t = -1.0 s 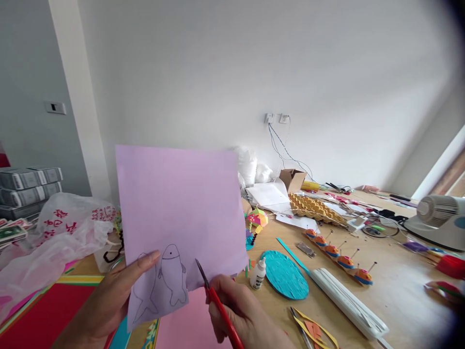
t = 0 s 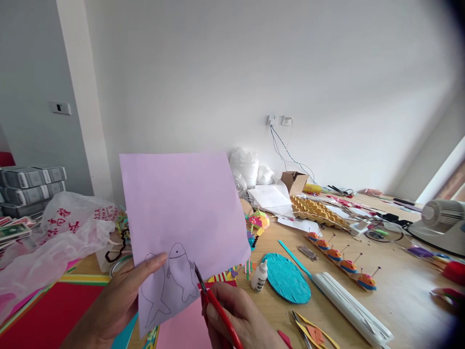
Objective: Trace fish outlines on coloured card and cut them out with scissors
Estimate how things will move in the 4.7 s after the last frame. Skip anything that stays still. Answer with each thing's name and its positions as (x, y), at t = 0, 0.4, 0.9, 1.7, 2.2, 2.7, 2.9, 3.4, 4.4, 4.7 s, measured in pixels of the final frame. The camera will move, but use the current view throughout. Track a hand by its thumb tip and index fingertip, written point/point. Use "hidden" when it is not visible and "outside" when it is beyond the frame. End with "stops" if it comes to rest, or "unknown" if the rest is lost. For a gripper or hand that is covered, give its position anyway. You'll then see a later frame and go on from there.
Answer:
large lilac card sheet: (183, 223) (181, 224) (182, 223) (187, 224) (188, 224) (191, 228) (191, 230) (190, 233) (195, 234) (195, 236)
left hand: (170, 254)/(169, 245) (169, 254)/(170, 245) (167, 254)/(168, 246) (171, 257)/(171, 254) (170, 256)/(171, 254) (170, 258)/(178, 253) (170, 260)/(178, 256) (174, 263)/(181, 265) (177, 267)/(186, 264) (178, 267)/(189, 265)
right hand: (199, 309)/(207, 320) (195, 304)/(204, 317) (198, 308)/(203, 317) (194, 299)/(202, 319) (192, 302)/(202, 319) (191, 298)/(205, 314) stops

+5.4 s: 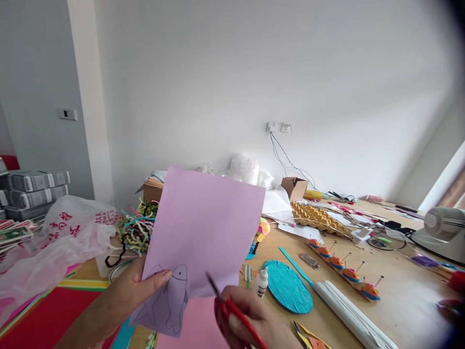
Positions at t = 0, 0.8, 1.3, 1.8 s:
red-handled scissors: (227, 306) (267, 270) (302, 267) (282, 272)
large lilac card sheet: (202, 242) (206, 270) (214, 267) (206, 262)
left hand: (176, 268)/(174, 263) (172, 282)/(174, 284) unknown
right hand: (219, 310)/(229, 323) (250, 266)/(247, 252) (283, 256)/(285, 255) (263, 264)/(271, 261)

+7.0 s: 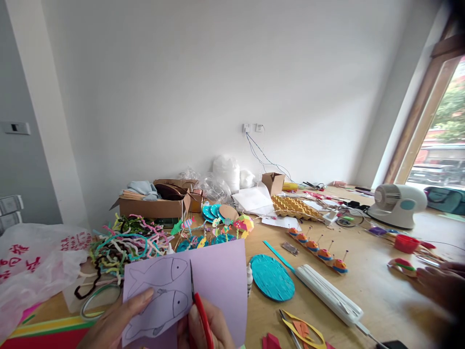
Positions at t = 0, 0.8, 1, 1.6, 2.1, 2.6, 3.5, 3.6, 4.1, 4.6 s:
red-handled scissors: hidden hidden (200, 301) (249, 281) (296, 339) (292, 340) (249, 335) (248, 334) (246, 342) (249, 336)
large lilac card sheet: hidden (202, 347) (202, 347) (202, 347) (202, 347) (202, 347) (202, 347) (202, 347) (188, 344) (191, 345)
small lilac piece with two fish outlines: hidden hidden (160, 298) (203, 294) outside outside outside stops

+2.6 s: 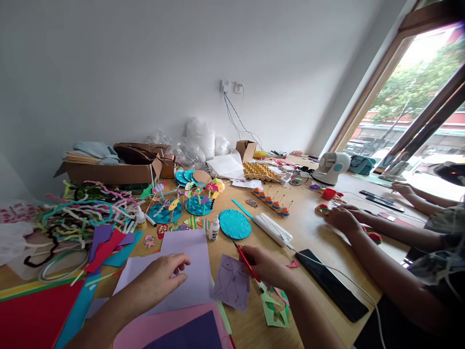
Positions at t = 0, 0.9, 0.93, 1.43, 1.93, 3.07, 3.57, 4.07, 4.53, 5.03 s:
red-handled scissors: (245, 260) (215, 263) (213, 263) (212, 268) (214, 264) (216, 260) (214, 262) stops
large lilac card sheet: (177, 271) (177, 271) (177, 271) (157, 278) (159, 278) outside outside outside stops
small lilac piece with two fish outlines: (232, 282) (225, 299) stops
left hand: (183, 273)/(192, 267) (154, 266)/(155, 255) (154, 266)/(156, 254) (158, 257)/(159, 248) (160, 256)/(160, 248) outside unknown
right hand: (250, 268)/(246, 267) (220, 271)/(217, 270) (219, 270)/(217, 269) (218, 271)/(214, 273) (217, 266)/(215, 270) (211, 263)/(212, 265) (211, 264)/(212, 271) (212, 264)/(213, 270) (212, 267)/(213, 273) (207, 268)/(212, 273)

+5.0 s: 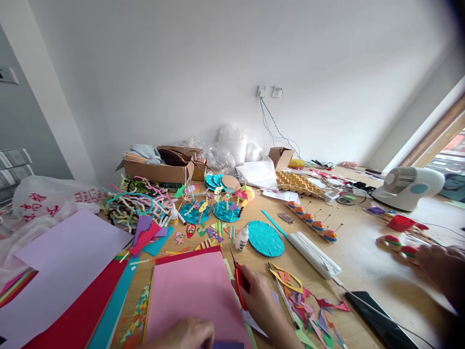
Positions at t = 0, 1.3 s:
red-handled scissors: (238, 277) (240, 221)
right hand: (234, 279)/(238, 286) (226, 220)/(228, 222)

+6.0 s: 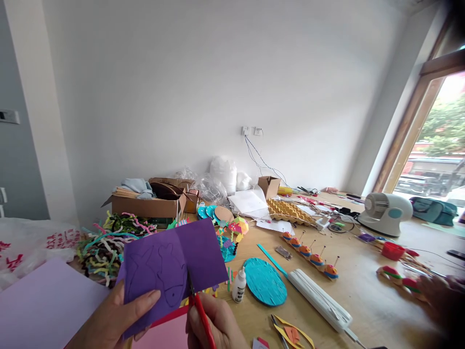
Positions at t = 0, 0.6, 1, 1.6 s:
red-handled scissors: (197, 302) (197, 304) (197, 307) (194, 314)
dark purple card with fish outlines: (174, 269) (171, 274) (170, 277) (167, 280)
left hand: (165, 287)/(158, 262) (154, 288)/(156, 267) (152, 282)/(155, 270) (155, 282)/(157, 276)
right hand: (184, 299)/(188, 332) (183, 306)/(194, 334) (191, 319)/(199, 340) (187, 318)/outside

